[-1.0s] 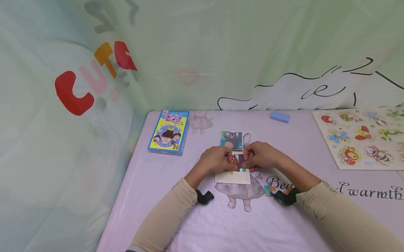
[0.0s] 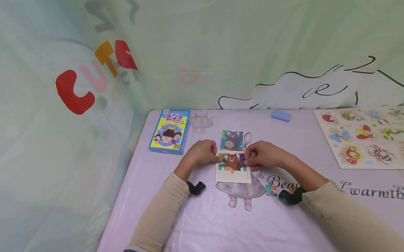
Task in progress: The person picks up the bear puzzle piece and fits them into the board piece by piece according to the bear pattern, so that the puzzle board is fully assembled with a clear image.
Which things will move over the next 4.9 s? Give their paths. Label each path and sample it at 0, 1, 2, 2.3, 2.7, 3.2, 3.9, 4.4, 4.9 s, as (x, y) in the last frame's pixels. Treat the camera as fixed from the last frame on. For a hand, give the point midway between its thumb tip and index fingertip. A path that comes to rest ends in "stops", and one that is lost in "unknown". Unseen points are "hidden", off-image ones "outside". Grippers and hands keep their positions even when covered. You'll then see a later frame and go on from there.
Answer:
teal and orange corner puzzle piece: (271, 190) (271, 190) (270, 186) (270, 185) (270, 185) (262, 179) (236, 169) (225, 169) (223, 171)
right hand: (255, 162) (276, 183) (278, 183) (278, 183) (279, 183) (275, 179) (245, 166) (237, 165) (234, 167)

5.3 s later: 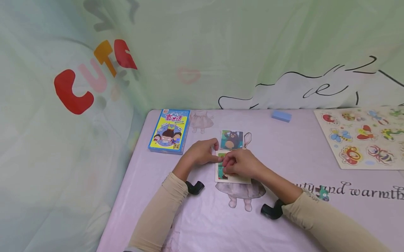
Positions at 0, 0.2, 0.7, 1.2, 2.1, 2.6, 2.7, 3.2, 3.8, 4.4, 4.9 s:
right hand: (234, 168) (234, 168) (234, 168) (237, 170) (237, 170) (236, 171) (236, 172) (237, 169) (259, 164) (294, 182) (298, 192)

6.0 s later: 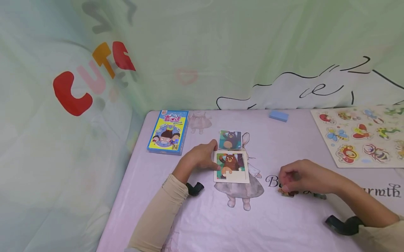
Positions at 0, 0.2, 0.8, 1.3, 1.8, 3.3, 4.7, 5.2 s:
orange and brown bear belly puzzle piece: (287, 193) (277, 186) (242, 174) (230, 172) stops
left hand: (228, 160) (228, 160) (228, 159) (228, 159) (228, 160) (231, 168) stops
right hand: (291, 188) (282, 182) (250, 173) (240, 169) (240, 170) (245, 172) stops

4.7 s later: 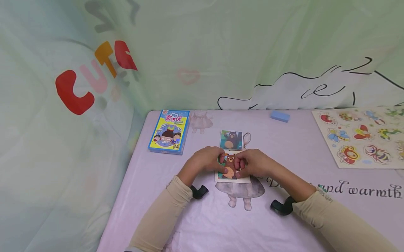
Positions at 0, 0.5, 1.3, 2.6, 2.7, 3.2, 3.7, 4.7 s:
teal and dark purple corner puzzle piece: (321, 190) (321, 190) (321, 190) (321, 192) (321, 192) (320, 191) (320, 192) (273, 175)
right hand: (246, 172) (247, 171) (269, 172) (324, 188) (325, 189) (326, 189) (326, 189) (283, 173)

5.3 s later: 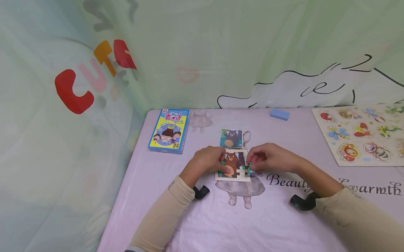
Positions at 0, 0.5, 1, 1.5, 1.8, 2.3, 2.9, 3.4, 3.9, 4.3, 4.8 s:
left hand: (234, 166) (234, 166) (234, 166) (234, 166) (238, 168) (243, 168) stops
right hand: (259, 166) (253, 167) (251, 168) (251, 168) (252, 168) (256, 171) stops

